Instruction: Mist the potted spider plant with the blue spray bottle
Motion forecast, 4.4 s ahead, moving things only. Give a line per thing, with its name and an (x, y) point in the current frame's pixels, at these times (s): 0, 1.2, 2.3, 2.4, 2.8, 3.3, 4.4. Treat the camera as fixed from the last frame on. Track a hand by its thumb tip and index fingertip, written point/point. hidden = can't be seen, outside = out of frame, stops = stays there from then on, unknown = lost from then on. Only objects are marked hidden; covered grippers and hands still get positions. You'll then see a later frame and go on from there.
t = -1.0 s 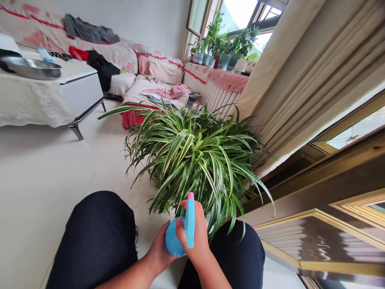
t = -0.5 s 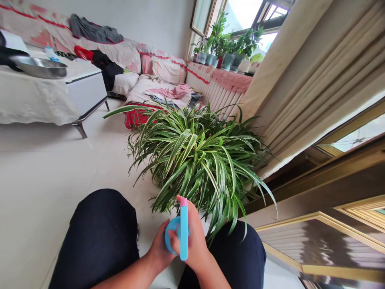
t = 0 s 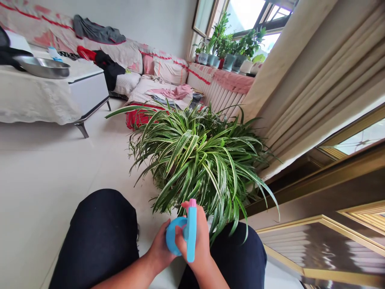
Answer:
blue spray bottle: (182, 234) (193, 234) (198, 237) (199, 238) (198, 239) (196, 238) (214, 230)
right hand: (179, 226)/(183, 205) (193, 228)/(205, 199) (200, 224)/(212, 199) (202, 224)/(211, 201) (204, 221)/(207, 207) (197, 224)/(202, 205) (222, 210)/(232, 199)

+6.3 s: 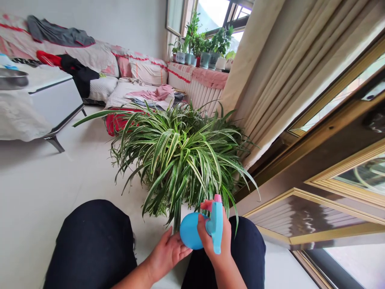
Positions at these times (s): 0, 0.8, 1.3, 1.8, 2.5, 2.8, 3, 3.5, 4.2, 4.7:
blue spray bottle: (200, 228) (198, 227) (189, 226) (193, 227) (197, 232) (192, 233) (191, 233) (192, 233) (191, 232) (188, 230)
left hand: (175, 226)/(191, 230) (175, 227)/(191, 227) (173, 222)/(186, 223) (178, 230)/(190, 233) (181, 237)/(191, 238) (179, 230)/(191, 235) (179, 229)/(190, 233) (180, 229)/(190, 233) (175, 225)/(189, 230) (172, 222)/(181, 221)
right hand: (202, 214)/(202, 207) (201, 213)/(199, 201) (178, 231)/(189, 199) (192, 217)/(192, 207) (197, 227)/(192, 215) (190, 231)/(183, 199) (190, 228)/(182, 206) (189, 227)/(183, 216) (189, 223)/(186, 215) (184, 227)/(183, 206)

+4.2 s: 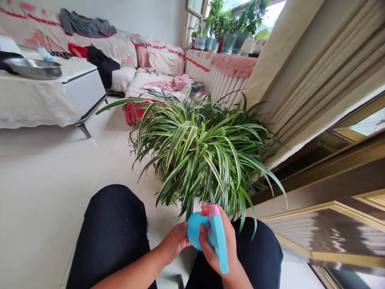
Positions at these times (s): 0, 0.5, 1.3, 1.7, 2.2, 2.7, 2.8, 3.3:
left hand: (188, 221)/(201, 227) (184, 216)/(193, 217) (186, 218)/(198, 217) (188, 222)/(201, 221) (186, 223)/(200, 219) (188, 223)/(203, 221) (186, 222)/(201, 222) (185, 219)/(197, 222)
right hand: (204, 224)/(201, 215) (198, 226)/(199, 205) (207, 211)/(214, 189) (214, 211)/(214, 203) (209, 211)/(218, 189) (210, 216)/(213, 205) (211, 216)/(216, 207) (207, 215)/(223, 194)

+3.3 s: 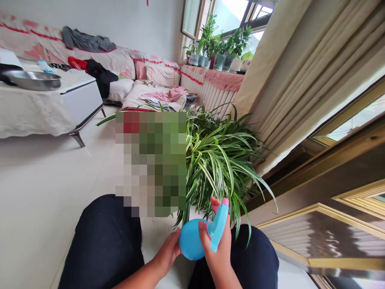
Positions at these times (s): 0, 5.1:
blue spray bottle: (200, 236) (178, 247)
right hand: (203, 221)/(217, 200) (171, 229)/(170, 211)

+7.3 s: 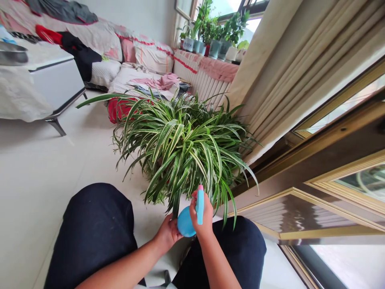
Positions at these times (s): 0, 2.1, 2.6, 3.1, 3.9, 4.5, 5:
blue spray bottle: (190, 217) (165, 213) (174, 203) (177, 201) (179, 200) (173, 203) (168, 203)
right hand: (194, 200)/(192, 195) (150, 223)/(164, 188) (174, 194)/(183, 171) (179, 195)/(184, 176) (177, 189)/(188, 162) (172, 196)/(175, 175) (167, 196)/(166, 181)

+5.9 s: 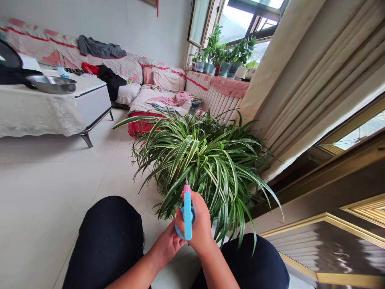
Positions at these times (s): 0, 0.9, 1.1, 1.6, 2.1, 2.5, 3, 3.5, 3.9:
blue spray bottle: (185, 218) (210, 222) (210, 224) (216, 218) (215, 219) (215, 219) (217, 222) (217, 223) (206, 218)
left hand: (179, 217)/(187, 216) (182, 229)/(192, 224) (183, 230)/(193, 224) (183, 236)/(192, 222) (182, 235)/(192, 222) (187, 240)/(196, 227) stops
right hand: (181, 211)/(180, 197) (222, 201)/(226, 186) (220, 206)/(218, 199) (233, 198)/(247, 187) (230, 197)/(233, 195) (228, 197)/(238, 187) (232, 203)/(233, 196) (228, 201)/(233, 193) (205, 206)/(220, 186)

